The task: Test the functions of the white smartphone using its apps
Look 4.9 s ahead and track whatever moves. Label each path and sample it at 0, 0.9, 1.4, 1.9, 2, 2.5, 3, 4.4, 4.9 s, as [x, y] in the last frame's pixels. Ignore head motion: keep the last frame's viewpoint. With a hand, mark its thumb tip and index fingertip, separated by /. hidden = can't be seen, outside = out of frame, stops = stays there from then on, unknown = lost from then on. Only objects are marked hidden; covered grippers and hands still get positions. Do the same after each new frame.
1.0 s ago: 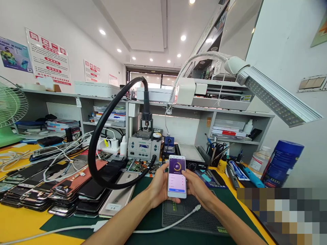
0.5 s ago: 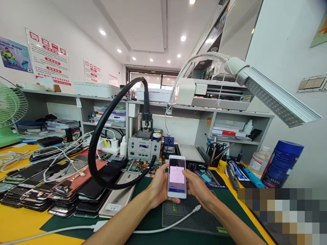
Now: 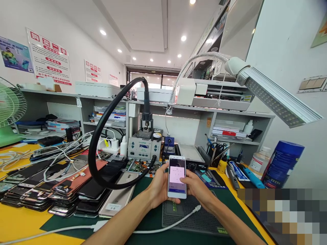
left hand: [170, 162]/[185, 176] [170, 162]/[186, 177] [170, 162]/[185, 177] [170, 162]/[185, 176] [170, 162]/[185, 176] [170, 162]/[186, 176] [170, 162]/[185, 176] [170, 164]/[184, 185] [171, 165]/[185, 182]
right hand: [180, 178]/[174, 171] [179, 178]/[174, 173] [180, 174]/[175, 172] [179, 174]/[174, 172] [179, 174]/[174, 172] [180, 174]/[174, 171] [180, 179]/[174, 171] [180, 182]/[176, 179] [182, 179]/[176, 180]

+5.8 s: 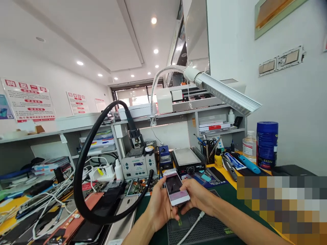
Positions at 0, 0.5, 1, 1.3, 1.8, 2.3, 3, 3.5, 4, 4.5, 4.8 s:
right hand: [181, 190]/[177, 192] [180, 194]/[178, 188] [183, 193]/[179, 187] [183, 189]/[177, 191] [183, 191]/[177, 190] [182, 189]/[177, 188] [182, 187]/[177, 188] [180, 186]/[176, 186] [179, 183]/[176, 185] [181, 180]/[175, 189] [181, 179]/[176, 188]

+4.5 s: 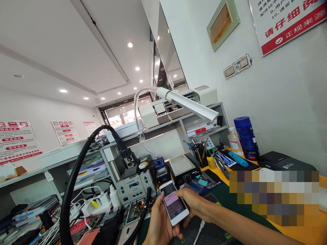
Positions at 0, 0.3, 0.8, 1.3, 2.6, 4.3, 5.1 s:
left hand: [167, 191]/[183, 200] [166, 191]/[184, 199] [167, 192]/[183, 197] [167, 192]/[183, 196] [167, 192]/[183, 196] [172, 209]/[175, 202] [169, 207]/[179, 204]
right hand: [176, 192]/[172, 204] [176, 191]/[173, 202] [176, 193]/[174, 199] [175, 198]/[174, 199] [177, 208]/[174, 199] [176, 193]/[173, 199] [175, 191]/[172, 200]

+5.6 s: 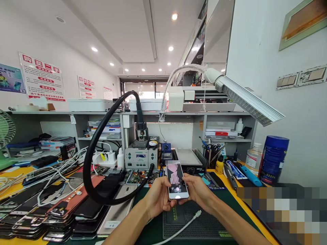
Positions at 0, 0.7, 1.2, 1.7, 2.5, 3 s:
left hand: [171, 184]/[180, 186] [171, 185]/[178, 185] [174, 192]/[175, 183] [171, 187]/[177, 186] [172, 188]/[182, 185] [172, 184]/[185, 185]
right hand: [182, 176]/[175, 177] [182, 179]/[174, 178] [182, 180]/[175, 179] [183, 182]/[175, 180] [181, 189]/[172, 179] [179, 182]/[174, 178]

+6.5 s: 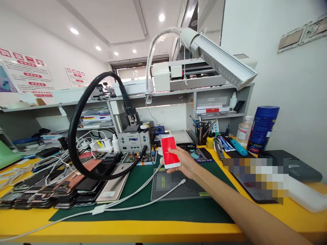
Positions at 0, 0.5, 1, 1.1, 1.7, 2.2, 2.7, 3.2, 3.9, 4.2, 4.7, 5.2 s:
white smartphone: [170, 152] [171, 153] [172, 153] [172, 153] [170, 158] [169, 159] stops
right hand: [169, 149]/[167, 148] [173, 146]/[166, 150] [175, 145]/[167, 153] [175, 145]/[168, 153] [167, 152]/[167, 155] [169, 152]/[168, 154] [168, 153]/[166, 151] [168, 152]/[166, 149] [169, 152]/[167, 150] [169, 158]/[165, 149] [166, 155]/[165, 150] [171, 166]/[165, 152]

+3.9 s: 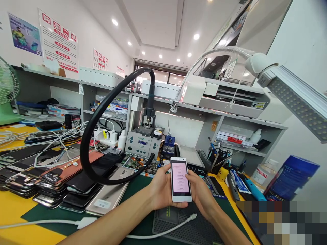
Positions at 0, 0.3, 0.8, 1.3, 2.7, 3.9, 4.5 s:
right hand: [184, 173]/[179, 169] [184, 182]/[178, 168] [181, 177]/[178, 169] [185, 193]/[177, 170] [181, 175]/[177, 172] [182, 191]/[177, 173] [181, 179]/[177, 172]

